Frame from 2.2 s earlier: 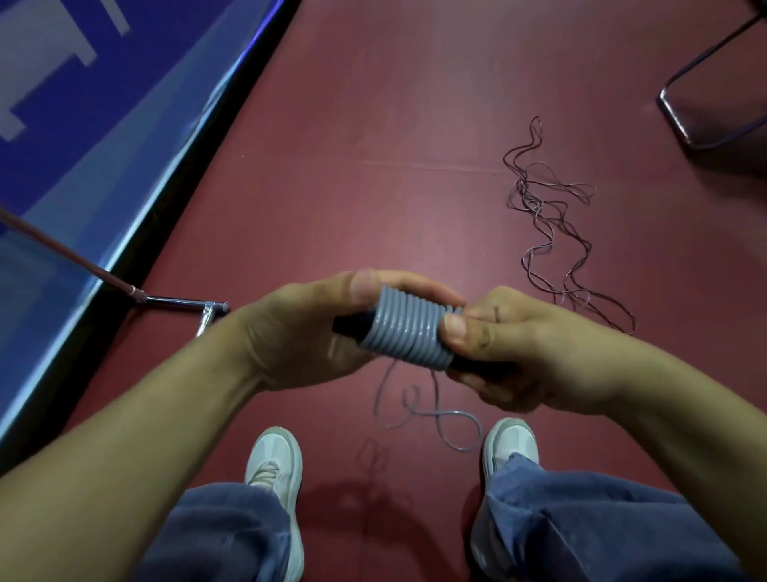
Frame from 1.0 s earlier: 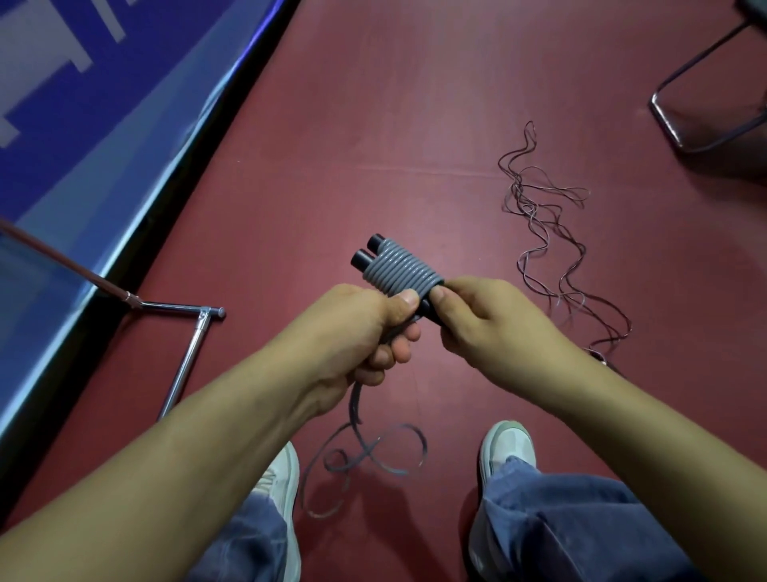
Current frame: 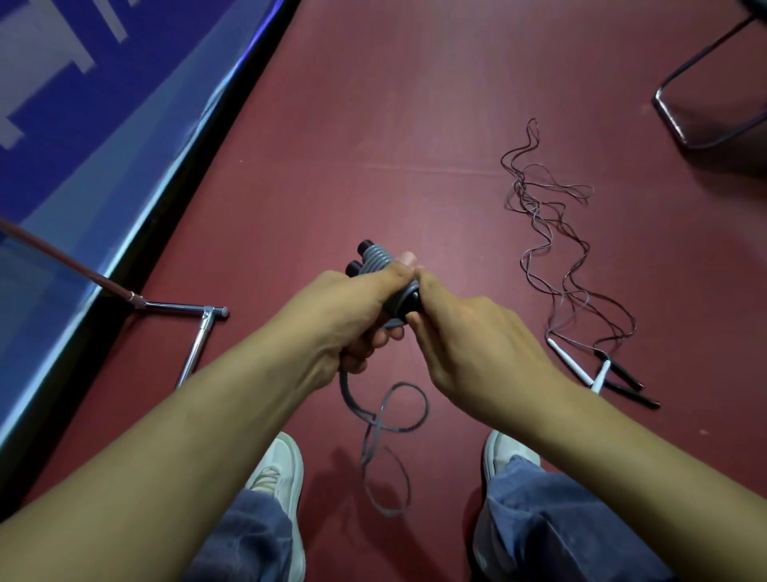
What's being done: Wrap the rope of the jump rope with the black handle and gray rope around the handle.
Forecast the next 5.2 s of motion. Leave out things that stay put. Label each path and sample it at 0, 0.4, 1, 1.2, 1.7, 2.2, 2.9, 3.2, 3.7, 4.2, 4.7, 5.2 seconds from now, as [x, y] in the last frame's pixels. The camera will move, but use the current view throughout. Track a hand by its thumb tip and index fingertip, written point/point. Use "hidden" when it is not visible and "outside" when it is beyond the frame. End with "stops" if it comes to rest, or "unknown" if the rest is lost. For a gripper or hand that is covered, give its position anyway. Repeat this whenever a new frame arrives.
gray jump rope with black handles: [398, 295] [399, 318] [416, 393] [410, 369] [432, 315] [420, 321] [439, 293] [440, 288] [441, 282] [440, 282] [415, 278] [428, 295]
left hand: [421, 249]/[410, 321] [414, 297]/[396, 340] [425, 415]/[378, 402] [417, 390]/[386, 377] [417, 305]/[411, 319] [369, 321]/[382, 305] [417, 296]/[407, 314] [417, 286]/[394, 309] [408, 290]/[390, 312] [398, 286]/[383, 307] [393, 293]/[368, 313] [401, 292]/[384, 313]
right hand: [409, 313]/[406, 261] [449, 374]/[388, 305] [409, 407]/[407, 376] [392, 378]/[403, 342] [411, 324]/[408, 281] [400, 322]/[416, 303] [412, 295]/[433, 282] [401, 298]/[416, 298] [402, 291]/[424, 284] [404, 288]/[419, 290] [405, 283]/[411, 292] [425, 260]/[411, 289]

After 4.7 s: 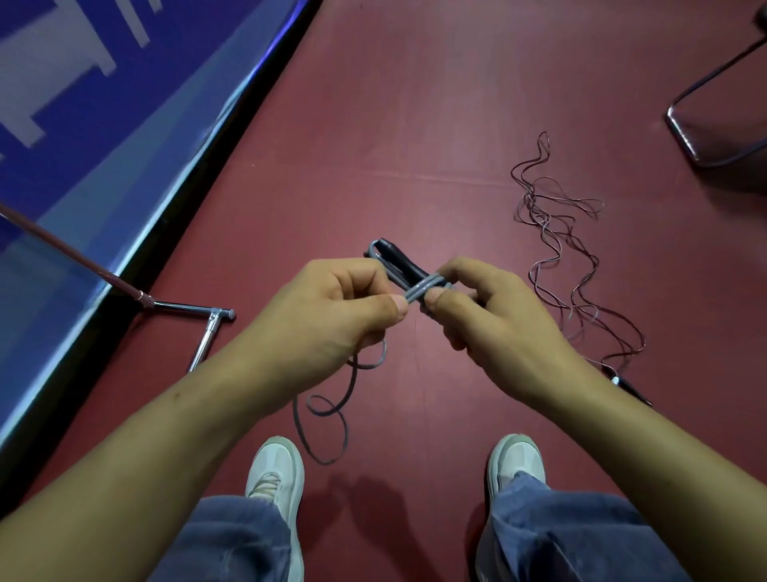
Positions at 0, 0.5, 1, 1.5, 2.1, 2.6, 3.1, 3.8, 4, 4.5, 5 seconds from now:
gray jump rope with black handles: [434, 289] [446, 307] [444, 303] [451, 299] [451, 320] [435, 314] [429, 308] [421, 314] [433, 317] [422, 308] [425, 312]
left hand: [412, 304]/[385, 323] [420, 304]/[401, 324] [412, 295]/[401, 317] [418, 294]/[420, 257] [429, 294]/[443, 257] [423, 299]/[419, 272] [406, 287]/[422, 248] [406, 286]/[414, 254] [411, 291]/[423, 259] [403, 282]/[405, 267] [419, 271]/[414, 251]
right hand: [424, 294]/[428, 303] [444, 272]/[429, 301] [440, 253]/[409, 291] [458, 240]/[413, 285] [449, 252]/[399, 300] [393, 334]/[399, 282] [410, 341]/[384, 331] [366, 340]/[367, 336] [385, 337]/[373, 334] [380, 323]/[393, 331] [381, 334]/[376, 344]

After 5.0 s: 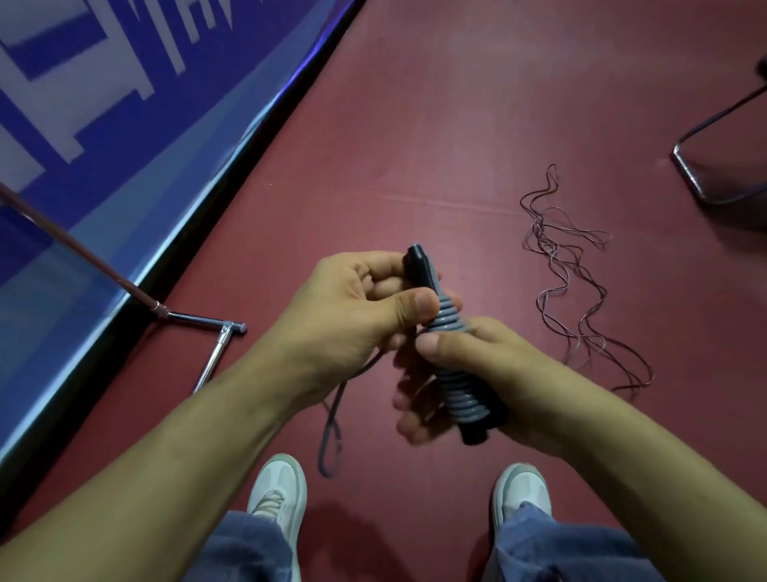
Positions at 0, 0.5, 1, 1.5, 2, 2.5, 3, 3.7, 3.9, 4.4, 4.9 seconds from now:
gray jump rope with black handles: [449, 342] [452, 341] [453, 348] [465, 352] [438, 343] [433, 336] [442, 340] [451, 353] [452, 353] [445, 359] [445, 341]
left hand: [445, 303]/[439, 283] [425, 304]/[434, 280] [430, 316]/[434, 294] [431, 320]/[448, 298] [407, 305]/[420, 288] [409, 284]/[421, 285] [421, 303]/[434, 285] [427, 315]/[455, 288] [429, 312]/[453, 286] [423, 322]/[447, 293] [429, 289]/[435, 285]
right hand: [409, 361]/[402, 370] [423, 307]/[409, 326] [442, 298]/[399, 329] [452, 293]/[423, 347] [415, 314]/[392, 341] [413, 315]/[413, 346] [435, 302]/[420, 354] [452, 345]/[413, 384] [441, 313]/[420, 383] [426, 293]/[416, 383] [436, 264]/[390, 361]

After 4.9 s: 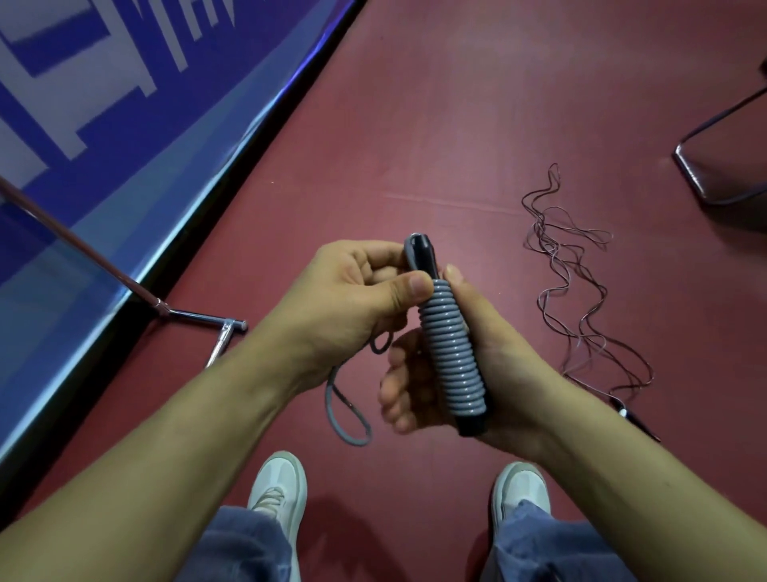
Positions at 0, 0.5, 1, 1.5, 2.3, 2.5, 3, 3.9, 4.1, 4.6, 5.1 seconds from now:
gray jump rope with black handles: [448, 338] [454, 342] [464, 350] [441, 334] [466, 334] [462, 339] [439, 357] [438, 338] [451, 346] [449, 344] [463, 341]
left hand: [432, 286]/[438, 283] [435, 293]/[448, 272] [435, 304]/[456, 275] [425, 307]/[431, 284] [422, 295]/[399, 296] [422, 300]/[393, 297] [420, 322]/[433, 297] [422, 296]/[420, 294] [433, 296]/[436, 291] [420, 293]/[425, 302] [406, 301]/[393, 323]
right hand: [440, 262]/[393, 358] [445, 261]/[415, 341] [441, 263]/[409, 361] [405, 364]/[416, 323] [460, 309]/[449, 289] [446, 319]/[437, 299] [434, 308]/[402, 335] [392, 326]/[392, 334] [423, 328]/[407, 337] [429, 274]/[402, 333] [445, 273]/[417, 342]

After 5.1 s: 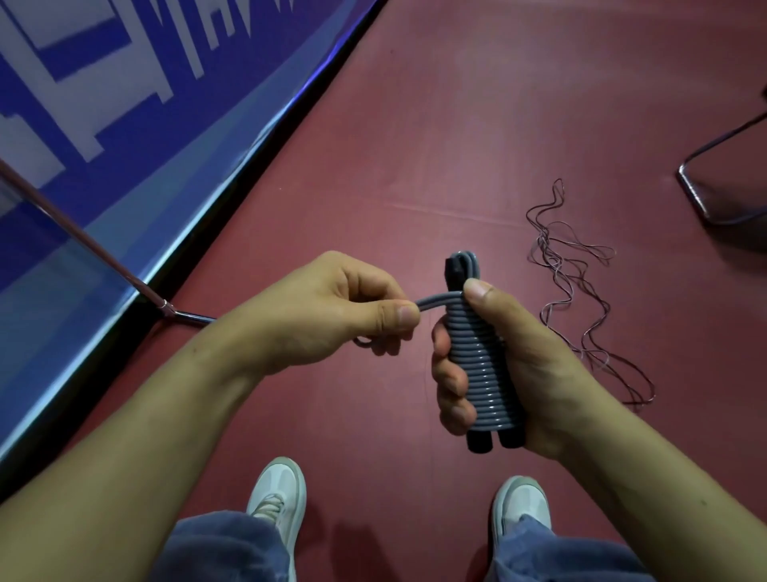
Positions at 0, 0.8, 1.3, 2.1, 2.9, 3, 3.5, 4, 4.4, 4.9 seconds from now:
gray jump rope with black handles: [478, 354] [488, 358] [483, 358] [504, 377] [483, 341] [484, 340] [476, 350] [488, 347] [491, 364] [474, 353]
left hand: [422, 313]/[409, 334] [413, 288]/[385, 321] [424, 324]/[441, 322] [466, 314]/[508, 302] [455, 294]/[480, 287] [455, 294]/[483, 290] [451, 292]/[462, 294] [453, 296]/[472, 295] [471, 310]/[505, 328] [456, 304]/[459, 334]
right hand: [462, 288]/[433, 354] [477, 290]/[454, 354] [461, 292]/[443, 348] [482, 298]/[462, 394] [496, 262]/[450, 338] [499, 260]/[447, 337] [470, 272]/[440, 356] [487, 268]/[451, 353] [492, 272]/[423, 328] [479, 277]/[428, 311]

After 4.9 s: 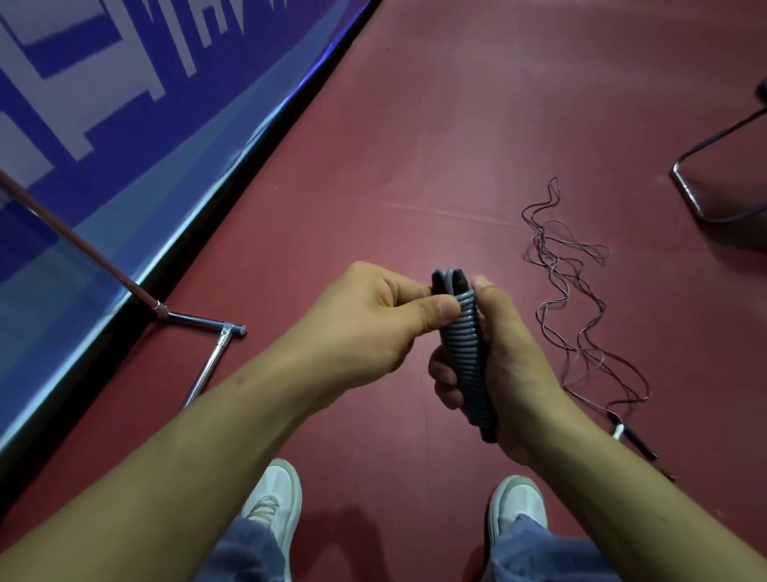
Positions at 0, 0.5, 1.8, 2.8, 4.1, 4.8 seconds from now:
gray jump rope with black handles: [466, 353] [465, 356] [470, 361] [458, 339] [457, 332] [464, 370]
left hand: [448, 303]/[451, 334] [440, 290]/[462, 295] [427, 289]/[449, 287] [419, 311]/[465, 288] [427, 294]/[434, 232] [427, 306]/[424, 294]
right hand: [471, 276]/[420, 310] [461, 283]/[421, 336] [464, 275]/[429, 349] [421, 334]/[450, 372] [448, 298]/[450, 350] [445, 308]/[426, 361]

